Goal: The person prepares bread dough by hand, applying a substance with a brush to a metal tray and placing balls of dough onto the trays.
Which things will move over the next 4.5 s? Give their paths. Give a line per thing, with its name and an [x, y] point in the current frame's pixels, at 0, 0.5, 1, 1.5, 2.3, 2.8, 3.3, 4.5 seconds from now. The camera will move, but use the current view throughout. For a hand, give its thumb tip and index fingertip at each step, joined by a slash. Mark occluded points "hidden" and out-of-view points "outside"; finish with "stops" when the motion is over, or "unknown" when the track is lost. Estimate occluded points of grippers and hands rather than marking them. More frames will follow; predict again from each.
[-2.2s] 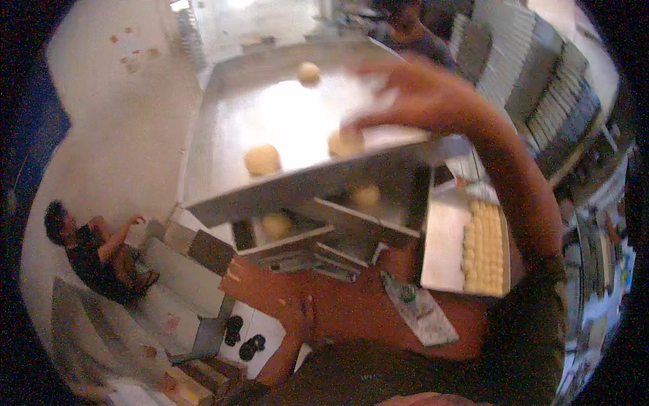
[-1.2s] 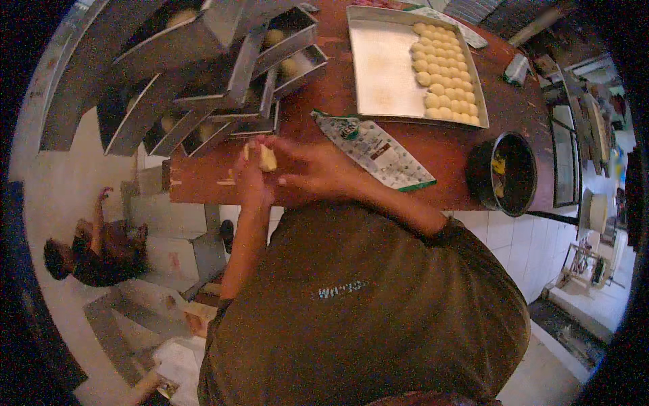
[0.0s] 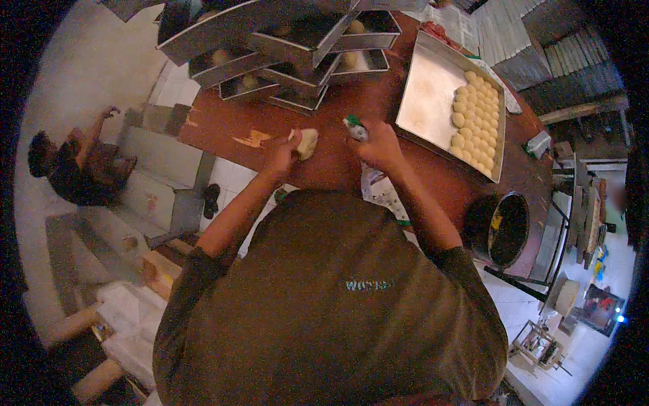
white and green piping bag: [377, 175] [385, 166] [414, 159] [389, 164] stops
pale dough ball: [304, 142] [328, 124] [292, 113] [330, 154] [339, 125] [332, 126] [362, 87] hidden
left hand: [307, 141]/[308, 131] [284, 104]/[330, 109] [269, 112]/[282, 104] [327, 156]/[333, 140] [330, 122]/[341, 116] [334, 129]/[327, 108] [379, 90]/[360, 64] [265, 143]/[247, 135]
right hand: [345, 136]/[358, 131] [351, 137]/[357, 121] [344, 135]/[346, 114] [341, 138]/[339, 135] [343, 149]/[341, 134] [336, 137]/[336, 118] [376, 105]/[378, 79] [310, 157]/[313, 148]

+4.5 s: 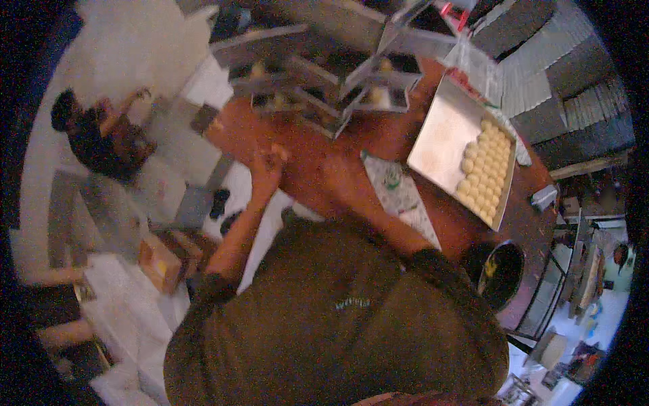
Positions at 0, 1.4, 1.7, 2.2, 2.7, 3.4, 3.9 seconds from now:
white and green piping bag: [400, 196] [400, 196] [400, 196] [410, 206] [387, 218] [395, 209] [391, 213]
pale dough ball: [461, 197] [461, 197] [401, 181] [296, 158] [308, 159] [328, 144] [337, 163]
left hand: [286, 157]/[272, 146] [305, 161]/[299, 142] [309, 159]/[306, 145] [296, 158]/[301, 146] [307, 162]/[308, 148] [331, 151]/[335, 139] [320, 148]/[339, 151]
right hand: [325, 180]/[330, 172] [424, 162]/[432, 158] [457, 187]/[462, 188] [367, 178]/[386, 150] [371, 168]/[380, 155] [377, 162]/[383, 155] [364, 171]/[374, 164]

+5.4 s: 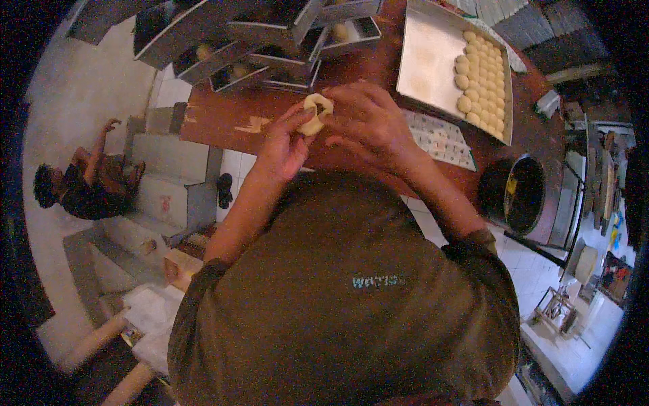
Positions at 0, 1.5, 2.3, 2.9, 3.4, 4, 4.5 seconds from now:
pale dough ball: [315, 113] [333, 116] [331, 125] [303, 119] [334, 114] [333, 128] [329, 132]
left hand: [308, 111]/[316, 100] [331, 126]/[328, 95] [336, 133]/[329, 114] [329, 118]/[321, 117] [322, 117]/[315, 108] [324, 126]/[319, 124] [278, 127]/[259, 115]
right hand: [341, 129]/[330, 110] [345, 123]/[344, 108] [348, 138]/[337, 118] [344, 144]/[335, 123] [335, 97]/[320, 111] [337, 112]/[326, 117] [320, 132]/[328, 119]

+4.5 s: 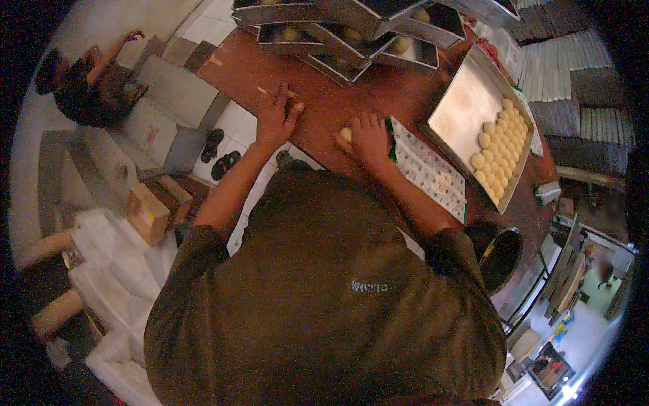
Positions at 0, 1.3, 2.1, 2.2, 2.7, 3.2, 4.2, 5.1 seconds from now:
white and green piping bag: [428, 171] [428, 171] [428, 171] [428, 171] [428, 171] [428, 171] [417, 181] [419, 177]
pale dough ball: hidden hidden hidden hidden hidden [430, 107] [326, 108] [309, 107]
left hand: [301, 107]/[288, 87] [317, 107]/[304, 84] unknown

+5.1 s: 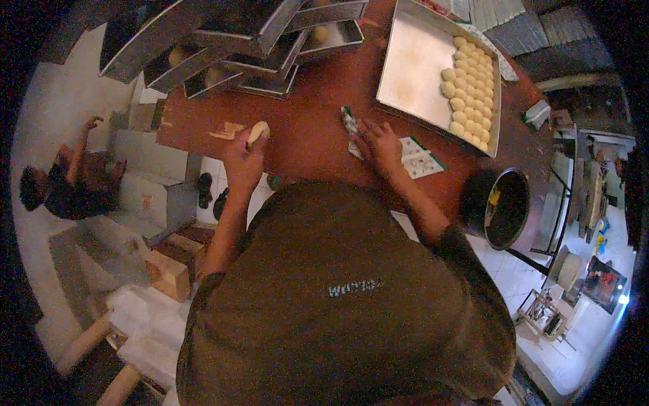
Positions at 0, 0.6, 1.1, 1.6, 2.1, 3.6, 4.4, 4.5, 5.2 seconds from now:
white and green piping bag: [396, 152] [365, 151] [376, 173] [387, 170] [405, 162] stops
pale dough ball: [258, 133] [289, 120] [327, 126] [301, 130] [291, 138] [312, 127] [306, 114] [302, 118] [333, 149]
left hand: [262, 135]/[260, 129] [280, 110]/[291, 110] [293, 110]/[328, 109] [241, 124]/[305, 111] [290, 143]/[298, 123] [309, 131]/[285, 88] [336, 109]/[332, 106] [325, 118]/[320, 114] [240, 157]/[207, 146]
right hand: [362, 138]/[361, 123] [348, 123]/[348, 115] [350, 139]/[350, 128] [351, 137]/[360, 130] [303, 138]/[299, 120] [318, 127]/[321, 118] [329, 136]/[326, 122] [329, 156]/[328, 135] [321, 155]/[322, 147]

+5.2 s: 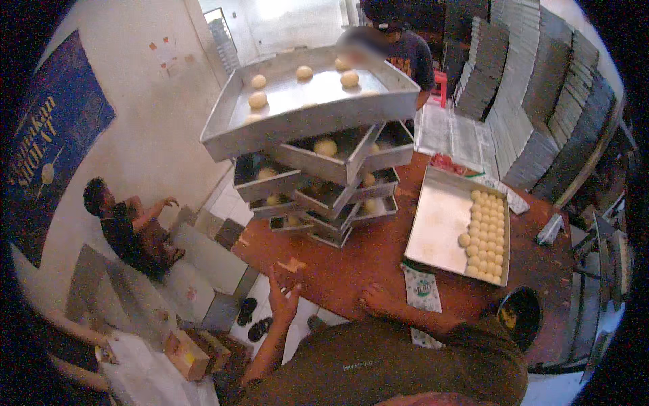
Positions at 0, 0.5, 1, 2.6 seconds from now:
pale dough ball: [366, 288] [379, 304] [296, 94] hidden
left hand: [296, 286]/[272, 271] [326, 268]/[315, 252] [325, 270]/[317, 257] [312, 266]/[305, 250]
right hand: [359, 299]/[361, 293] [374, 304]/[369, 299] [288, 80]/[300, 76] [538, 283]/[540, 283]

